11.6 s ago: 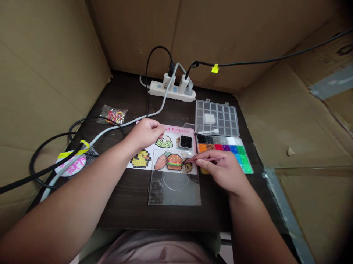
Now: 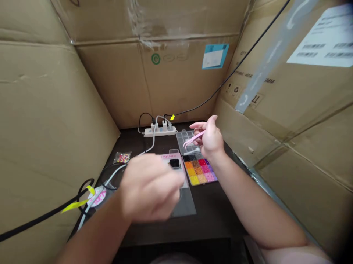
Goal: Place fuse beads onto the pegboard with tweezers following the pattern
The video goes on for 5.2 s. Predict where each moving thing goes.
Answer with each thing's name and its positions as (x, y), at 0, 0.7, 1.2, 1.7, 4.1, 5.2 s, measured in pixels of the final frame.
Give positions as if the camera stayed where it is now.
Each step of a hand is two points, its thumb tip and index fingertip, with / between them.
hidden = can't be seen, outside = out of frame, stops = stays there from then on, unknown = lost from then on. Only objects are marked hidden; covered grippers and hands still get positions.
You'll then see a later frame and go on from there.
pink tweezers: (195, 137) (187, 156) (187, 155) (181, 161) (202, 170) (192, 175)
left hand: (173, 190)/(181, 188) (150, 151)/(152, 153) (151, 151)/(152, 154) (151, 152)/(153, 154) (147, 149)/(148, 153) (147, 149)/(143, 158)
right hand: (215, 112)/(192, 127) (184, 152)/(184, 153) (183, 155)/(184, 152) (177, 162)/(174, 159) (193, 170)/(193, 165) (188, 176)/(185, 175)

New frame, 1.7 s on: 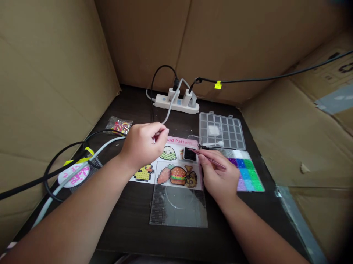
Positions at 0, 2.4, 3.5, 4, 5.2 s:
pink tweezers: (208, 158) (241, 182) (220, 183) (221, 184) (217, 186)
left hand: (166, 132)/(167, 135) (161, 126)/(161, 132) (161, 126)/(152, 139) stops
right hand: (200, 156)/(197, 152) (222, 175)/(223, 168) (211, 180)/(208, 179) (211, 180)/(209, 179) (206, 184)/(202, 181)

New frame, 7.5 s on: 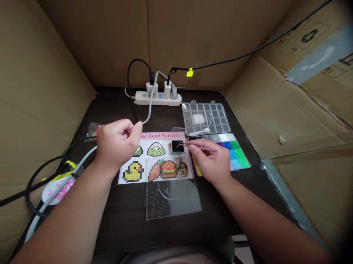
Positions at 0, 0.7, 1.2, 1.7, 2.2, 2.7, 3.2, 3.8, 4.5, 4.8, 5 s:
pink tweezers: (197, 147) (191, 149) (193, 148) (239, 147) (214, 175) (208, 177) (205, 178) (204, 179) (206, 179) (206, 177) (205, 176)
right hand: (191, 146)/(188, 145) (183, 148)/(179, 148) (186, 146)/(183, 146) (221, 143)/(221, 139) (204, 172)/(204, 168) (199, 175)/(195, 173) (196, 176)/(191, 174) (196, 176)/(191, 174) (195, 178)/(192, 174) (195, 177)/(192, 172) (198, 175)/(195, 171)

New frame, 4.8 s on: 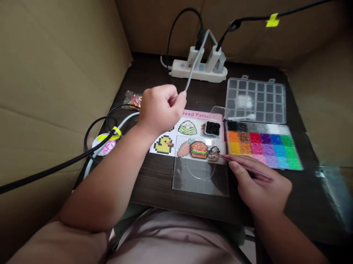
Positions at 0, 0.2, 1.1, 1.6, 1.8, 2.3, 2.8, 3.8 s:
pink tweezers: (245, 166) (244, 164) (285, 130) (274, 128) (270, 125) (240, 133) (236, 132) (235, 132)
left hand: (184, 96)/(169, 111) (183, 95)/(170, 112) (179, 100)/(164, 112) (175, 99)/(162, 109) (179, 99)/(164, 110) stops
right hand: (230, 163)/(228, 157) (234, 162)/(232, 156) (272, 124)/(268, 119) (264, 122)/(264, 118) (256, 122)/(255, 118) (231, 130)/(227, 128) (227, 130)/(222, 128) (225, 129)/(220, 128)

